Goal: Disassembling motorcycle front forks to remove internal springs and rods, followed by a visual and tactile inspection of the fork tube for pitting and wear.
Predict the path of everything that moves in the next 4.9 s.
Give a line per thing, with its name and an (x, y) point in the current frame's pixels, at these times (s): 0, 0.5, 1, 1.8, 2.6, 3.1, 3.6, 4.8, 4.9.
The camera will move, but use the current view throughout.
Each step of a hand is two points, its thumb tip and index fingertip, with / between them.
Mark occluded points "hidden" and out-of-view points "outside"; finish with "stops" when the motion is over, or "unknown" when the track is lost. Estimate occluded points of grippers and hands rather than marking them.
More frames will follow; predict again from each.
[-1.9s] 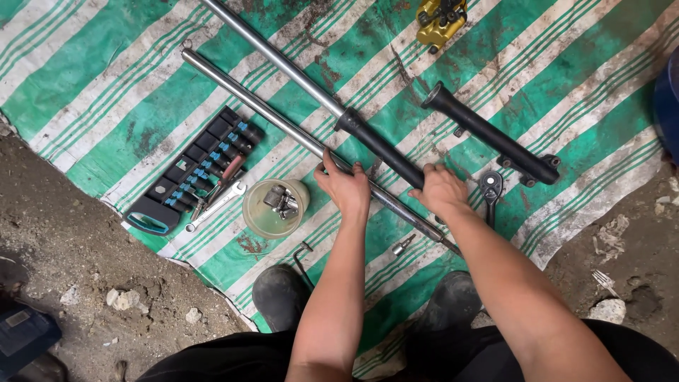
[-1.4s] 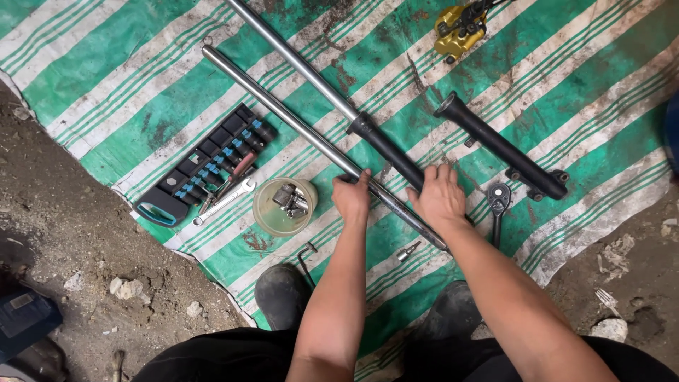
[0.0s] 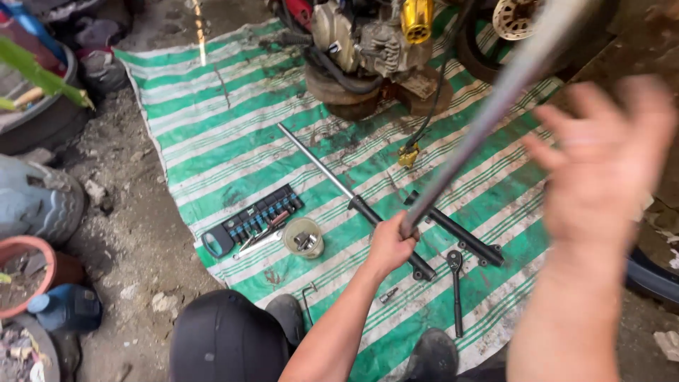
chrome inner fork tube: (467, 143) (465, 210) (374, 200) (357, 190) (363, 177) (367, 173) (358, 176) (364, 190) (363, 191)
small metal fork cap bolt: hidden hidden hidden hidden (401, 225) (411, 212) (415, 217) hidden hidden
left hand: (409, 241)/(414, 230) (399, 185)/(357, 172) (356, 178)/(351, 174) (376, 211)/(391, 220) (380, 191)/(394, 194) (385, 182)/(393, 184) (381, 187)/(394, 189) (409, 208)/(411, 225) (412, 213)/(416, 216)
right hand: (573, 129)/(642, 83) outside (422, 278)/(427, 255) (405, 257)/(408, 231) outside unknown

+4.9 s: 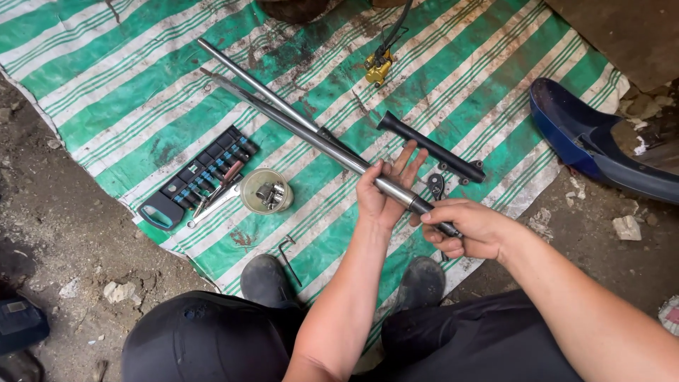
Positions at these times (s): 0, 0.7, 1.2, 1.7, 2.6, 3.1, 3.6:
chrome inner fork tube: (318, 142) (319, 143) (318, 146) (319, 146) (330, 135) (326, 134) (336, 144)
black deep impact socket: (435, 216) (429, 224) (435, 226) (421, 232) (443, 207) (415, 200) (386, 186)
left hand: (382, 158)/(388, 162) (387, 168)/(380, 183) (381, 162)/(373, 179) (387, 178)/(381, 189) (385, 149)/(387, 163) (371, 150)/(383, 173) (347, 135)/(357, 155)
right hand: (426, 216)/(425, 217) (417, 236)/(425, 229) (418, 230)/(419, 230) (410, 239)/(420, 238) (434, 197)/(429, 200) (441, 168)/(450, 174) (598, 251)/(592, 241)

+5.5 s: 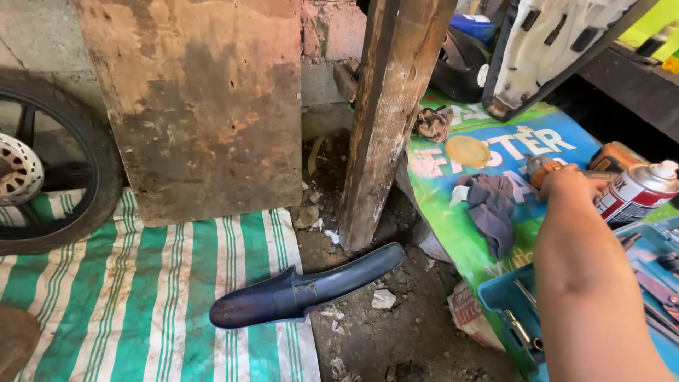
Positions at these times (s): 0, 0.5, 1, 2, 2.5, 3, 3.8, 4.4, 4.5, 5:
orange cordless impact wrench: (581, 172) (549, 156) (485, 157) outside outside outside outside outside outside outside
right hand: (548, 194)/(574, 170) (506, 167)/(524, 157) (444, 166)/(483, 151) outside outside outside outside outside outside outside

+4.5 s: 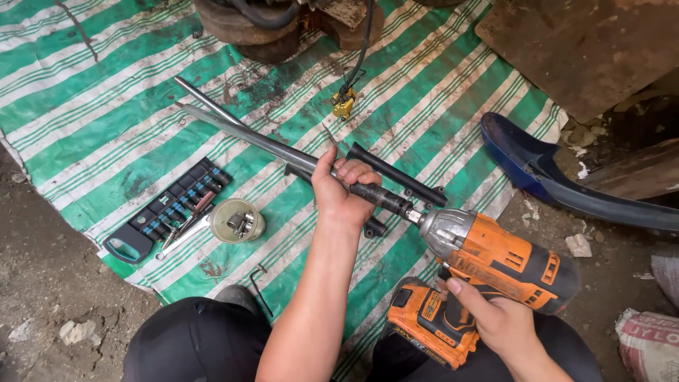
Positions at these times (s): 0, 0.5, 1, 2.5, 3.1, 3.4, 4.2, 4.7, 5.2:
chrome inner fork tube: (271, 145) (270, 146) (273, 151) (282, 162) (277, 161) (278, 160) (279, 160) (280, 160) (288, 168)
orange cordless impact wrench: (477, 286) (465, 290) (468, 295) (467, 305) (472, 304) stops
black deep impact socket: (386, 199) (387, 203) (387, 207) (400, 223) (405, 225) (405, 223) (406, 221) (406, 221) (414, 215)
left hand: (331, 147)/(331, 167) (332, 149)/(329, 171) (334, 160)/(332, 182) (330, 168)/(332, 180) (335, 169)/(335, 180) (336, 169)/(336, 178) (340, 171)/(340, 182) (342, 172)/(341, 183) (351, 185)/(353, 192)
right hand: (458, 285)/(455, 273) (448, 287)/(443, 282) (444, 290)/(441, 296) (451, 302)/(437, 277) (456, 299)/(441, 286) (457, 297)/(439, 281) (461, 294)/(441, 283) (458, 293)/(441, 284) (465, 293)/(445, 278)

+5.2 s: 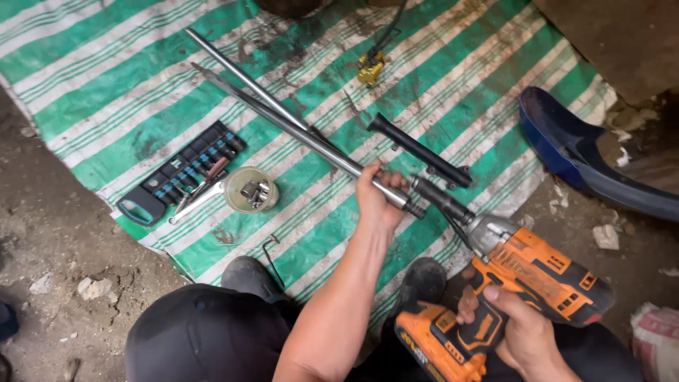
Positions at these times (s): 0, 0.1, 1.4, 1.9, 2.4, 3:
chrome inner fork tube: (308, 138) (306, 139) (307, 124) (308, 124) (310, 132) (308, 137)
orange cordless impact wrench: (499, 301) (500, 299) (407, 237) (392, 254) (376, 277) (374, 288)
long black coil spring: (417, 211) (416, 211) (391, 177) (400, 178) (416, 194) (416, 197)
black deep impact socket: (443, 201) (450, 195) hidden hidden (314, 255) (312, 263)
small metal fork cap bolt: (415, 181) (419, 172) hidden hidden (329, 204) (329, 204)
left hand: (375, 161)/(377, 169) (374, 161)/(376, 172) (347, 120)/(349, 139) (356, 122)/(360, 140) (375, 143)/(377, 158) (372, 147)/(377, 160)
right hand: (491, 290)/(470, 272) (495, 288)/(474, 268) (387, 220)/(390, 225) (383, 266)/(375, 246) (359, 273)/(352, 277) (458, 217)/(464, 195)

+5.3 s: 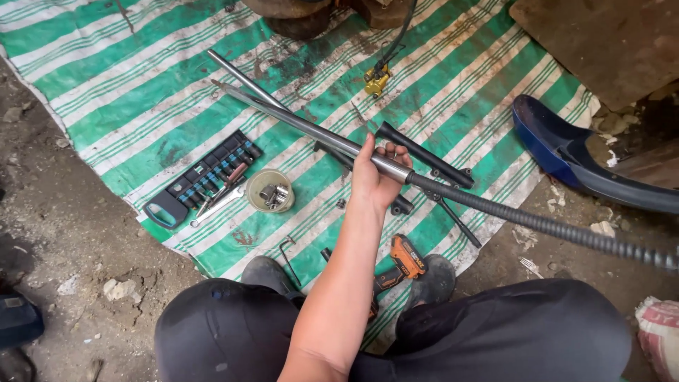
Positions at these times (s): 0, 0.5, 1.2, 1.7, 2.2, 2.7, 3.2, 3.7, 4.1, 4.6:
chrome inner fork tube: (318, 133) (314, 134) (291, 164) (286, 162) (302, 157) (298, 141) (271, 126) (225, 62) (214, 31) (206, 40)
long black coil spring: hidden hidden (358, 65) (295, 115) (270, 104) stops
left hand: (369, 131)/(378, 149) (366, 137)/(371, 153) (343, 202)/(351, 220) (339, 203)/(348, 218) (366, 194)/(372, 201) (389, 208)/(376, 198) (301, 147)/(304, 156) (218, 39)/(196, 28) (237, 57)/(220, 40) (234, 73)/(218, 57)

